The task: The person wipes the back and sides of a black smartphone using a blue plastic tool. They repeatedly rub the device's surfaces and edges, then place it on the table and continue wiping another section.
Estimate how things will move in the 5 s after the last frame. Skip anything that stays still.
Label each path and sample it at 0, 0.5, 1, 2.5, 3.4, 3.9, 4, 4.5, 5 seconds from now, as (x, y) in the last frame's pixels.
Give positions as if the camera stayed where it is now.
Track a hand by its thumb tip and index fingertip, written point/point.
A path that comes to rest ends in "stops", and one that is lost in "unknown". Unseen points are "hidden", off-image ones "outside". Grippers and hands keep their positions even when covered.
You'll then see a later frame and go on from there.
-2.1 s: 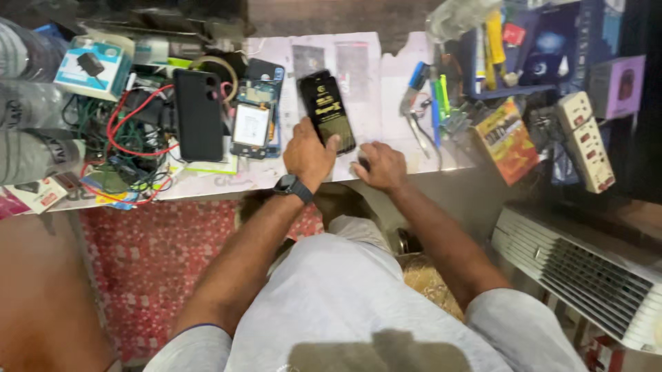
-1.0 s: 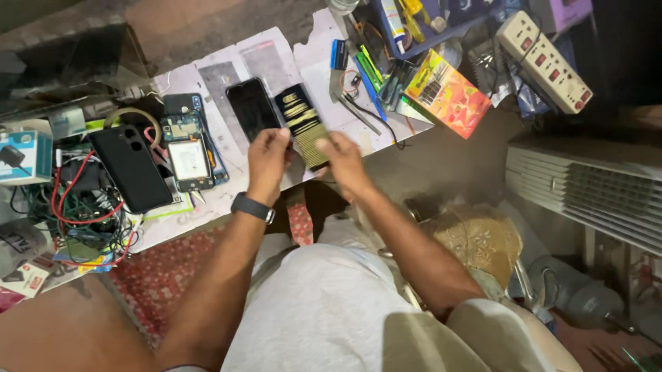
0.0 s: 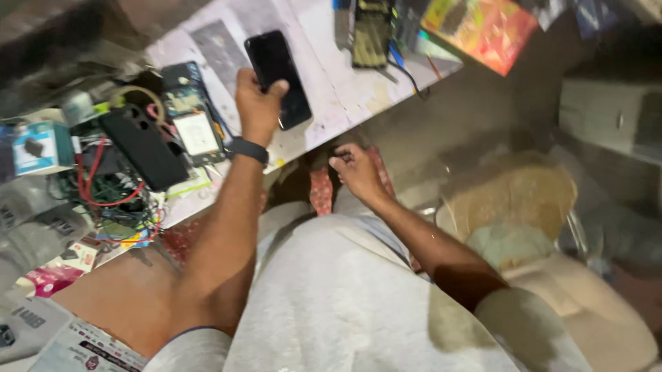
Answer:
black smartphone: (278, 80) (276, 76) (276, 78) (275, 84) (240, 126) (209, 181) (204, 186) (227, 185) (222, 181)
blue plastic brush: (395, 54) (395, 54) hidden hidden (317, 54) (299, 169) (287, 92) (306, 163) (280, 88)
left hand: (283, 81)/(261, 75) (274, 82)/(260, 84) (272, 82)/(260, 79) (275, 86)/(261, 80) (231, 131)/(229, 110) (206, 181)/(208, 144) (205, 186)/(208, 150) (219, 180)/(221, 148) (225, 175)/(222, 140)
right hand: (331, 160)/(334, 153) (351, 164)/(353, 159) (358, 59)/(383, 35) (357, 13)/(361, 12) (317, 85)/(306, 62) (269, 200)/(264, 179) (244, 131)/(274, 130) (250, 190)/(255, 157) (255, 131)/(225, 124)

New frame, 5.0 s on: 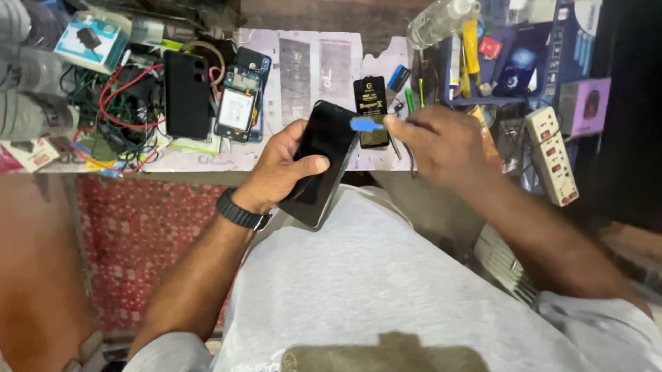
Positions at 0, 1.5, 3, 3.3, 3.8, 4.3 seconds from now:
black smartphone: (320, 164) (316, 159) (318, 174) (336, 178) (341, 174) (334, 168)
blue plastic brush: (393, 124) (406, 126) (395, 123) (384, 131) (380, 123) (365, 135)
left hand: (331, 161)/(334, 134) (288, 151)/(339, 127) (315, 188)/(350, 152) (353, 197)/(363, 158) (364, 197)/(370, 158) (292, 137)/(367, 142)
right hand: (395, 146)/(381, 128) (411, 149)/(405, 120) (402, 135)/(389, 121) (396, 145)/(384, 126) (394, 136)/(376, 123) (378, 140)/(370, 140)

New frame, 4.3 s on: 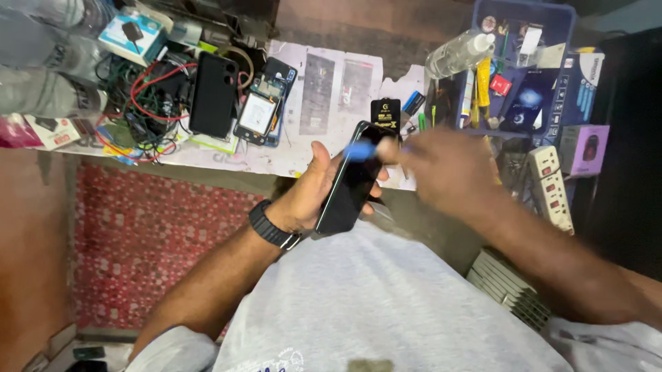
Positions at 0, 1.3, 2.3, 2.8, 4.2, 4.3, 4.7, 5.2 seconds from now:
black smartphone: (350, 180) (347, 146) (334, 129) (335, 134) (368, 166) (357, 180) (342, 165) (346, 171)
blue plastic brush: (385, 151) (377, 197) (396, 179) (399, 184) (453, 140) (424, 159) (435, 169) (411, 189)
left hand: (315, 145)/(383, 159) (322, 108)/(359, 121) (307, 88)/(347, 102) (310, 93)/(348, 107) (281, 145)/(387, 172) (342, 171)/(396, 189) (373, 214)/(377, 169) (357, 186)/(371, 148)
right hand: (397, 157)/(388, 157) (386, 204)/(359, 192) (397, 183)/(377, 172) (392, 185)/(379, 179) (438, 169)/(431, 148) (422, 185)/(414, 167) (436, 190)/(430, 160) (424, 199)/(404, 181)

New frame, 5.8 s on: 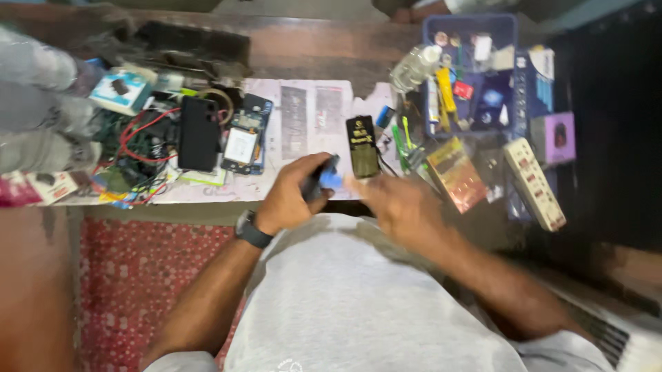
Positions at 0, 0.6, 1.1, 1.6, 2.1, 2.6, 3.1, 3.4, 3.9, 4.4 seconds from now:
black smartphone: (320, 179) (319, 156) (322, 159) (322, 159) (322, 159) (322, 159) (322, 159) (316, 153) (314, 150) (313, 163)
blue plastic brush: (352, 183) (434, 180) (462, 131) (447, 95) (440, 92) (429, 92) (420, 106) (431, 149) (393, 165) (380, 166)
small clear plastic bottle: (415, 68) (415, 68) (415, 68) (435, 55) (428, 61) (426, 62) (420, 69) (411, 64) stops
left hand: (325, 193)/(332, 157) (335, 148)/(329, 141) (417, 77)/(411, 64) (454, 27)/(458, 25) (454, 37)/(455, 33) (455, 35)/(454, 35) (448, 45)/(445, 40) (335, 125)/(302, 104) (329, 147)/(307, 132) (326, 134)/(336, 115)
right hand: (369, 205)/(351, 180) (433, 187)/(435, 167) (464, 122)/(468, 104) (453, 83)/(457, 65) (447, 78)/(455, 63) (434, 76)/(448, 63) (432, 90)/(453, 72) (431, 140)/(439, 121) (389, 156)/(391, 141) (394, 185)/(377, 163)

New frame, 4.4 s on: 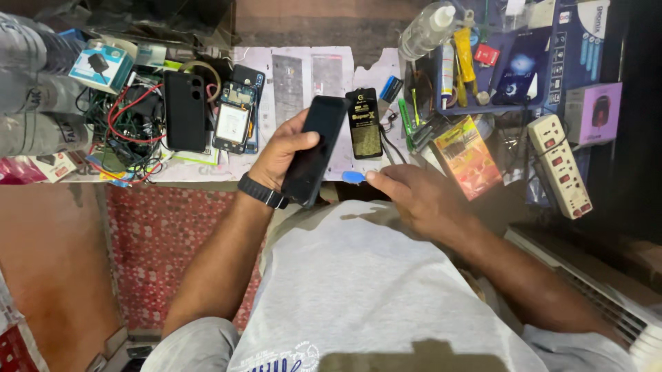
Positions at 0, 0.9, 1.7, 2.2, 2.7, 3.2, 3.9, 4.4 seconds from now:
black smartphone: (314, 151) (326, 164) (341, 175) (346, 149) (343, 151) (339, 171) (342, 161) (347, 160)
blue plastic brush: (376, 179) (364, 189) (399, 142) (366, 147) (364, 143) (352, 172) (334, 181) (340, 186)
left hand: (317, 137)/(332, 109) (327, 159)/(345, 123) (352, 191)/(370, 163) (355, 178)/(363, 160) (356, 179)/(359, 155) (291, 130)/(363, 154) (325, 128)/(361, 151) (310, 115)/(359, 141)
right hand: (392, 198)/(372, 178) (372, 184)/(379, 172) (412, 160)/(396, 135) (390, 172)/(371, 143) (386, 180)/(358, 150) (365, 184)/(336, 161) (339, 224)/(313, 195) (337, 202)/(317, 193)

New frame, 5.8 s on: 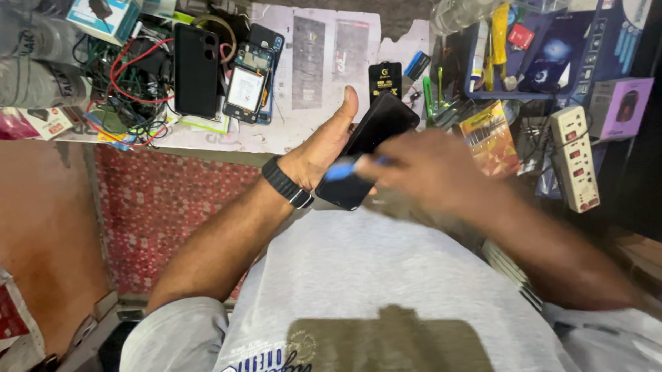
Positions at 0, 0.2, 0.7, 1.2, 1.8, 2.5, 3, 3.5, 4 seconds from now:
black smartphone: (366, 150) (361, 156) (362, 156) (363, 155) (366, 150) (371, 144) (369, 146) (362, 154) (375, 138)
blue plastic brush: (372, 163) (389, 143) (403, 128) (403, 130) (382, 154) (362, 182) (363, 180) (399, 130) (413, 128)
left hand: (343, 93)/(406, 127) (344, 89)/(408, 132) (339, 96)/(400, 139) (338, 94)/(399, 135) (336, 91)/(400, 135) (346, 89)/(404, 118) (346, 92)/(405, 121) (336, 99)/(397, 140) (394, 178)/(399, 115)
right hand: (384, 174)/(363, 162) (374, 168)/(365, 150) (409, 140)/(398, 128) (426, 138)/(395, 126) (405, 157)/(382, 149) (366, 186)/(381, 168) (370, 181)/(369, 167) (428, 134)/(399, 121) (443, 137)/(422, 115)

